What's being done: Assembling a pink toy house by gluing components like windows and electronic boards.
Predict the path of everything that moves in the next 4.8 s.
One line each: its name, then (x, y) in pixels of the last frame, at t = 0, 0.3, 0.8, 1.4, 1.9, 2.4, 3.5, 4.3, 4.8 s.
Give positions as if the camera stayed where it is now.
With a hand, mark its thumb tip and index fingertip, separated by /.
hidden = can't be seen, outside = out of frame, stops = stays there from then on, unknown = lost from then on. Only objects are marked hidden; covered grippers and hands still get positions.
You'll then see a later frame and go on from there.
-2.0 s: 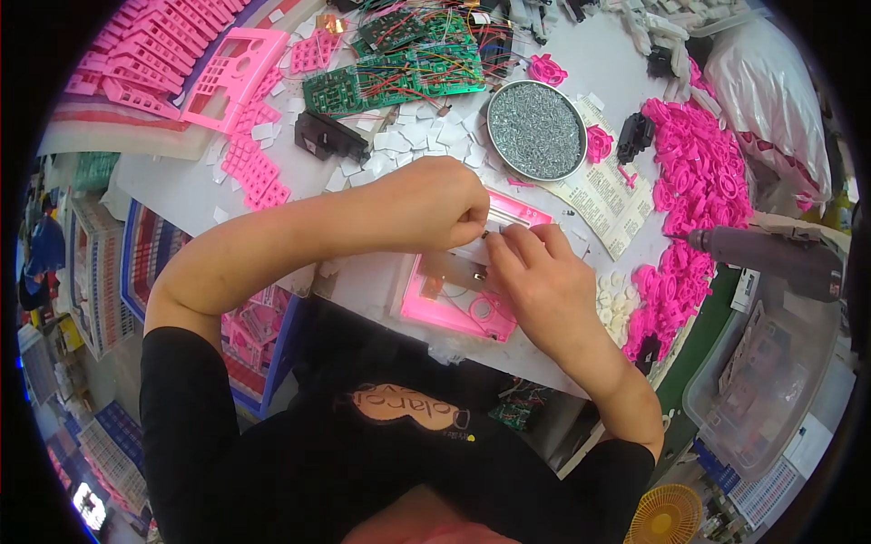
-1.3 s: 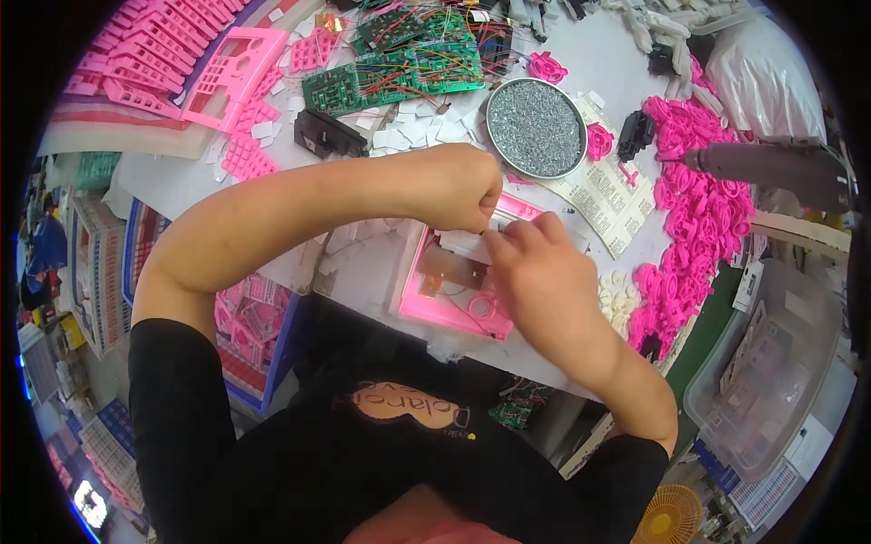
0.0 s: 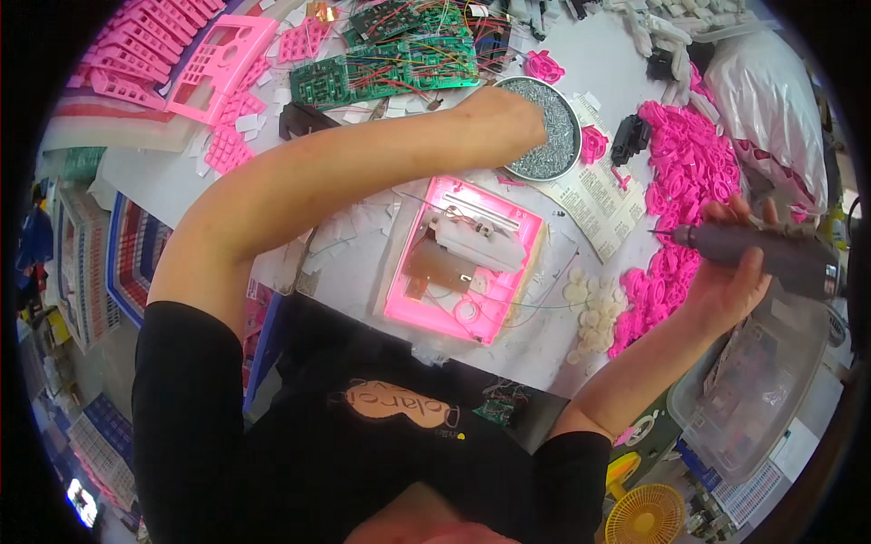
gray electric screwdriver: (759, 252) (727, 201) (703, 210) (706, 271) (656, 390) (644, 323) (786, 211) stops
white plastic roller housing: (478, 242) (478, 242) (478, 242) (478, 242) (478, 242) (478, 245) (485, 241) (480, 210) (489, 219)
left hand: (519, 136)/(520, 135) (522, 135)/(515, 130) (535, 142)/(523, 133) (536, 189)/(531, 184) (466, 289)/(473, 274) (445, 263)/(462, 227) (461, 260)/(465, 211) (450, 276)/(464, 209) (469, 203)/(471, 189)
right hand: (759, 247)/(768, 207) (692, 184)/(688, 123) (649, 190)/(656, 138) (652, 259)/(670, 203) (580, 431)/(602, 356) (550, 304)/(580, 247) (492, 274)/(514, 210) (501, 232)/(506, 206) (497, 239)/(505, 212)

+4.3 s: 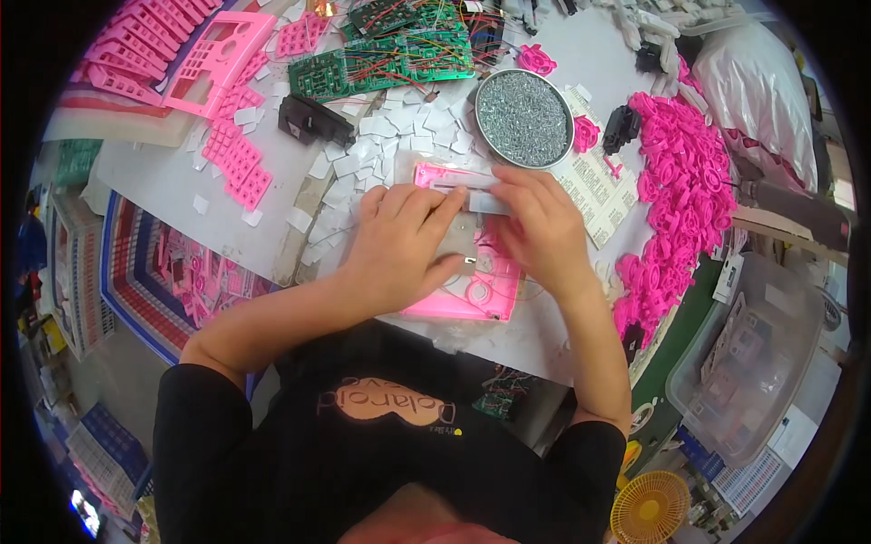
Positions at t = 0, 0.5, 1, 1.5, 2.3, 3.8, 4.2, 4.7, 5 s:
gray electric screwdriver: (803, 227) (803, 227) (722, 144) (678, 309) (634, 224) (789, 241) stops
white plastic roller housing: (476, 199) (485, 208) (474, 203) (491, 212) (487, 214) hidden hidden hidden hidden
pink plastic knob: hidden hidden hidden hidden hidden (565, 235) (471, 266) stops
left hand: (448, 263)/(462, 195) (466, 191)/(468, 177) (518, 121)/(511, 118) (482, 248)/(482, 238) (479, 226)/(488, 204) (456, 280)/(476, 263) (428, 317)/(453, 282) unknown
right hand: (498, 218)/(503, 192) (494, 226)/(502, 199) (731, 165)/(681, 52) (619, 308)/(656, 242) (548, 183)/(575, 172) (588, 226)/(587, 226) (485, 258)/(494, 258) stops

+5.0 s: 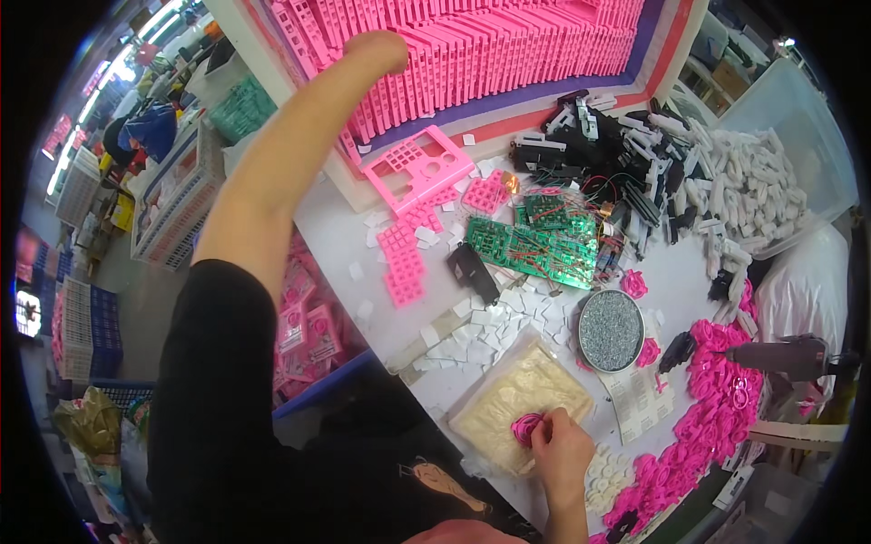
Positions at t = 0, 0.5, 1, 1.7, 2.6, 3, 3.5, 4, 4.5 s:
pink toy panel with cutouts: (418, 169) (438, 167) (459, 158) (557, 359) (554, 391) (549, 391) (542, 395) (525, 386) (526, 377)
cartoon-printed faceplate: hidden hidden hidden (674, 489) (525, 390) (524, 393) (520, 395) (509, 400) (516, 385)
left hand: (399, 69)/(393, 54) (414, 146)/(412, 138) (398, 134)/(416, 104) (515, 361)/(538, 343) (514, 391)/(522, 300) (516, 399)/(524, 316) (514, 406)/(520, 314) (514, 332)/(515, 305) (502, 292)/(518, 310)
right hand: (544, 425)/(550, 424) (542, 428)/(554, 412) (692, 511)/(698, 508) (665, 526)/(677, 518) (535, 428)/(548, 397) (522, 438)/(555, 397) (504, 449)/(550, 394) (511, 445)/(540, 391) (519, 447)/(534, 413)

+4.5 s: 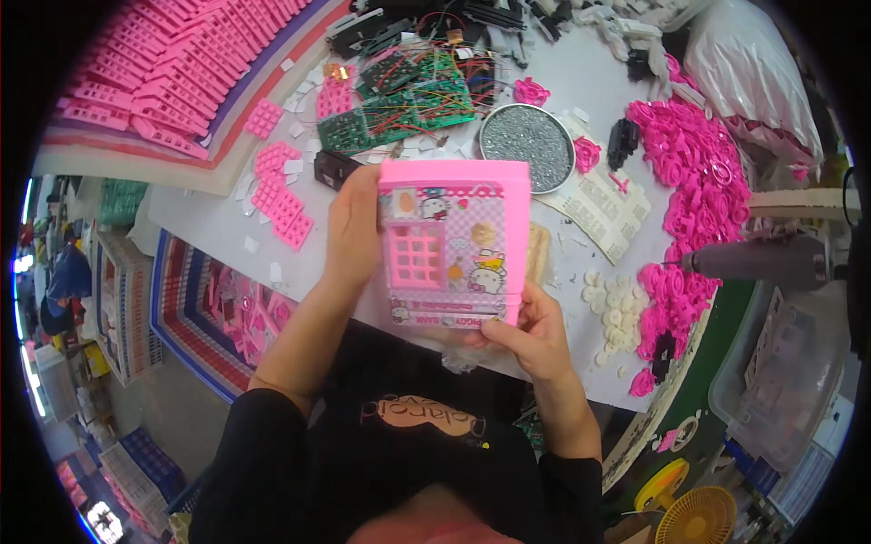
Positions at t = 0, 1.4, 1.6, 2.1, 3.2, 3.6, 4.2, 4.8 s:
gray electric screwdriver: (759, 261) (759, 261) (759, 261) (759, 261) (759, 261) (759, 261) (707, 160) (644, 346)
pink toy panel with cutouts: (453, 245) (479, 279) (485, 278) (475, 275) (481, 280) (481, 280) (481, 280) (486, 271)
left hand: (370, 176)/(402, 183) (408, 312)/(431, 298) (424, 306)/(439, 290) (447, 323)/(472, 298) (488, 201)/(486, 190) (528, 161)/(528, 156) (537, 233)/(531, 222) (497, 313)/(500, 305)
right hand: (488, 323)/(485, 278) (517, 302)/(514, 249) (522, 300)/(517, 245) (579, 279)/(589, 252) (506, 293)/(509, 285) (506, 290)/(515, 279) (641, 169)/(642, 102) (568, 359)/(601, 290)

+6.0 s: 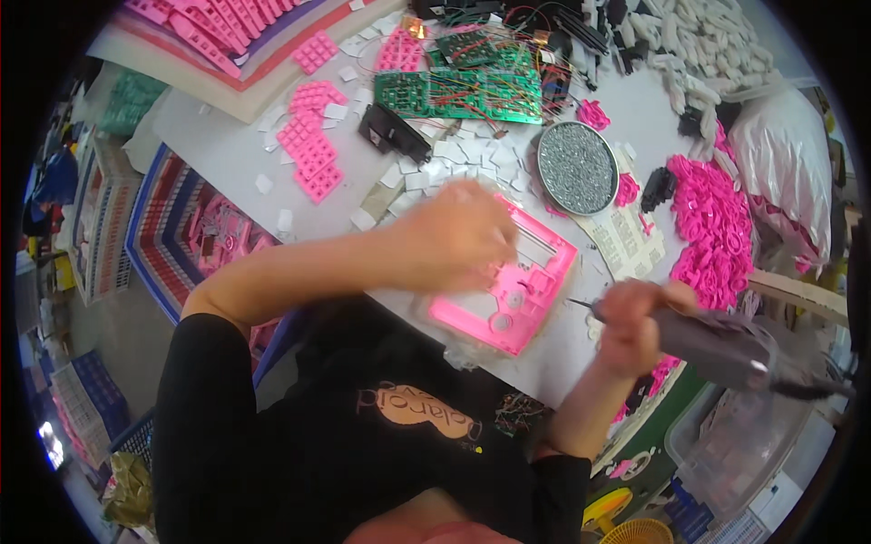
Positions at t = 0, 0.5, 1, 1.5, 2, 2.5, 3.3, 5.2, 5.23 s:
gray electric screwdriver: (694, 340) (721, 307) (779, 244) stops
pink button keypad: (312, 158) (306, 148) (462, 263) (481, 269) (484, 261) stops
green and brown wired circuit board: (401, 94) (401, 94) (401, 94) (401, 94) (401, 94) (414, 83) (525, 226) (421, 184) (410, 166)
left hand: (482, 267)/(494, 248) (315, 143)/(311, 131) (440, 235)/(465, 251) (443, 301)/(465, 281) (440, 266)/(455, 252) (421, 79)/(384, 69) (457, 259)/(467, 209) (419, 201)/(434, 177) (409, 192)/(421, 172)
right hand: (644, 328)/(668, 280) (689, 275)/(722, 259) (465, 314)/(478, 290) (505, 277)/(507, 266) (469, 310)/(498, 250) (442, 331)/(480, 256) (555, 241)/(552, 224) (583, 355)/(585, 332) (579, 368)/(582, 346)

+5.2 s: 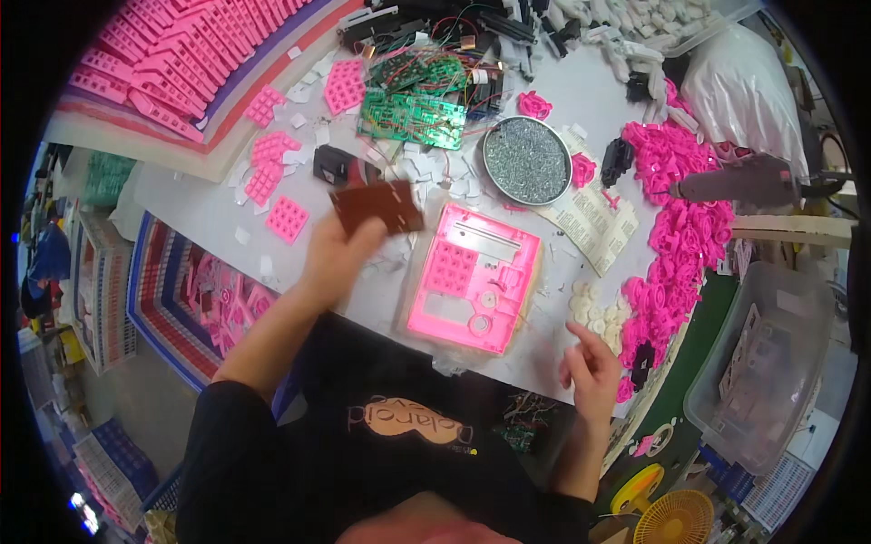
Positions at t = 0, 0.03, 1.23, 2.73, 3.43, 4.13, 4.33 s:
gray electric screwdriver: (738, 184) (738, 184) (738, 184) (738, 184) (738, 184) (658, 272) (625, 339)
green and brown wired circuit board: (376, 209) (364, 195) (455, 349) (458, 262) stops
left hand: (377, 225)/(388, 200) (368, 219)/(377, 198) (443, 376)/(451, 353) (428, 339)/(441, 299) (536, 156)/(529, 151) (475, 305)/(482, 295) (471, 315)/(477, 305)
right hand: (570, 339)/(568, 316) (570, 353)/(569, 330) (478, 359)/(465, 321) (453, 330)/(458, 280) (460, 331)/(461, 286) (633, 303)/(643, 232) (584, 379)/(599, 327)

